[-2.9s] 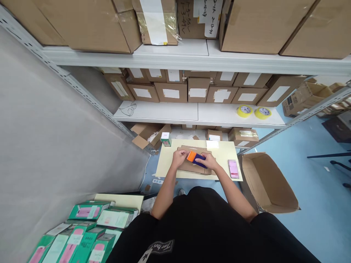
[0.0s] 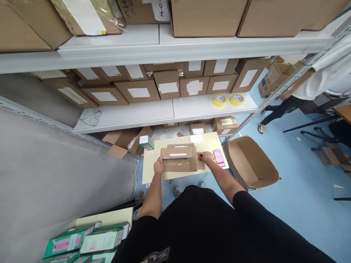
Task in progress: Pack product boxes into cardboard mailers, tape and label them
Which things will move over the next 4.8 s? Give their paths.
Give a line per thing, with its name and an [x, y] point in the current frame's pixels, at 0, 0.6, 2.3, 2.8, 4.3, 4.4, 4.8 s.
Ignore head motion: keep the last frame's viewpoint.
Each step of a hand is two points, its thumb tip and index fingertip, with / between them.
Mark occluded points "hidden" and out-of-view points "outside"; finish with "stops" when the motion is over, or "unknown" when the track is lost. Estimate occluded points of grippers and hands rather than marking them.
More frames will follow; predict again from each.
brown cardboard mailer box: [180, 158] [177, 160] [172, 163] [173, 161] [175, 160] stops
left hand: [162, 158]/[163, 159] [157, 160]/[159, 160] [165, 168]/[159, 162] [163, 159]/[159, 156] [168, 169]/[167, 170] [169, 173]/[167, 171] [170, 173]/[172, 171]
right hand: [200, 159]/[204, 158] [203, 157]/[205, 159] [188, 164]/[191, 157] [190, 158]/[193, 154] unknown

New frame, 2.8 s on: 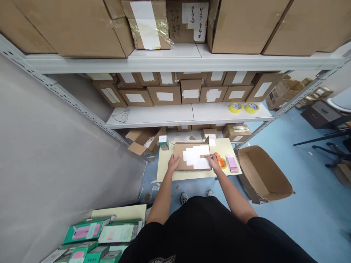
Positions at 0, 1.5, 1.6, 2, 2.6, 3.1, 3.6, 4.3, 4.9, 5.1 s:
brown cardboard mailer box: [192, 156] [197, 154] [197, 154] [196, 157] [196, 157] [196, 157] [197, 154] [189, 180] outside outside
left hand: [181, 155]/[176, 153] [188, 163]/[185, 165] [188, 167]/[186, 166] [187, 169]/[188, 167] [181, 162]/[179, 156] [183, 165]/[181, 161] [186, 168]/[186, 170] [191, 212]/[191, 212] outside outside

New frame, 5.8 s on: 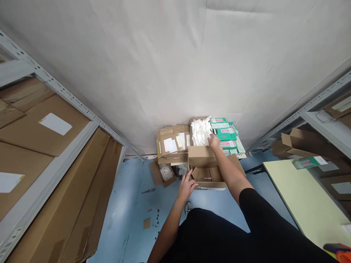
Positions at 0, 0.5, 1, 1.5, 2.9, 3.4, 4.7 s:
brown cardboard mailer box: [208, 169] [212, 170] [245, 173] [315, 193] [328, 189] [328, 189] [337, 190]
green product box with white label: [309, 162] [309, 162] [309, 162] [309, 162] [302, 155] [320, 154] [325, 186]
bunch of white packets: [210, 139] [213, 161] [259, 185] [348, 208] [348, 169] [348, 169] hidden
left hand: [196, 184]/[196, 185] [201, 184]/[200, 185] [232, 188]/[230, 188] [292, 195]/[288, 194] [310, 154]/[315, 147] [324, 149]/[337, 146] [305, 177]/[304, 178]
right hand: [209, 138]/[210, 135] [214, 163]/[215, 155] [256, 171]/[256, 160] [342, 206]/[348, 198] [304, 152]/[311, 152] [322, 159]/[336, 157] outside

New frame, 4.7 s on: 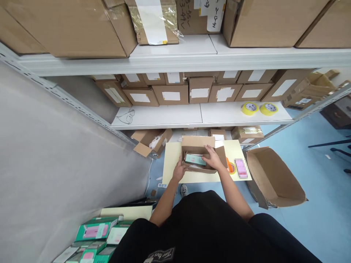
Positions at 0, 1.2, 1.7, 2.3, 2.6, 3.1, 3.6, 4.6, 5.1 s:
brown cardboard mailer box: [199, 156] outside outside outside outside [179, 229] [199, 173] [197, 161] [198, 161]
green product box with white label: [195, 159] outside outside outside outside [181, 233] [196, 177] [196, 161] [196, 161]
left hand: [187, 169]/[187, 169] outside outside outside outside outside [193, 194]/[194, 193] [174, 165]/[175, 166] [183, 165]/[180, 158]
right hand: [203, 157]/[204, 146] outside outside outside outside [186, 244]/[174, 235] [214, 174]/[211, 162] [226, 166]/[230, 158] [225, 167]/[229, 158]

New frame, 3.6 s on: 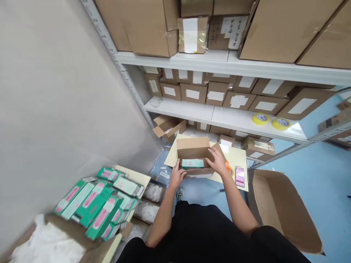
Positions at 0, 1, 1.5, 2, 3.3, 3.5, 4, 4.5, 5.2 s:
brown cardboard mailer box: [195, 159] [198, 153] [199, 153] [199, 153] [199, 150] [199, 150] [197, 152] [198, 154] [200, 157]
green product box with white label: [192, 164] [197, 154] [197, 154] [197, 154] [197, 154] hidden hidden hidden hidden
left hand: [185, 172]/[186, 173] [177, 150]/[178, 151] [184, 150]/[184, 144] [186, 153]/[187, 149] [182, 151]/[181, 154] [183, 150]/[181, 147] [191, 130]/[190, 133] [190, 146]/[187, 142] [192, 149]/[189, 145]
right hand: [207, 158]/[207, 149] [220, 158]/[227, 155] [219, 159]/[226, 155] [213, 162]/[222, 156] [210, 163]/[213, 160] [210, 160]/[217, 159] [210, 162]/[218, 160] [224, 155]/[229, 150] [221, 166]/[223, 166]

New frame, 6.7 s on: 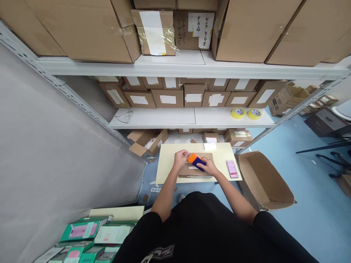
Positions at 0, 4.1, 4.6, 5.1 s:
brown cardboard mailer box: [194, 167] hidden [197, 157] hidden
orange and blue tape dispenser: [197, 161] [225, 160] [221, 160] [188, 154]
right hand: [197, 164]/[200, 164] [224, 161]/[231, 162] [219, 159]/[226, 163] [184, 154]/[192, 155]

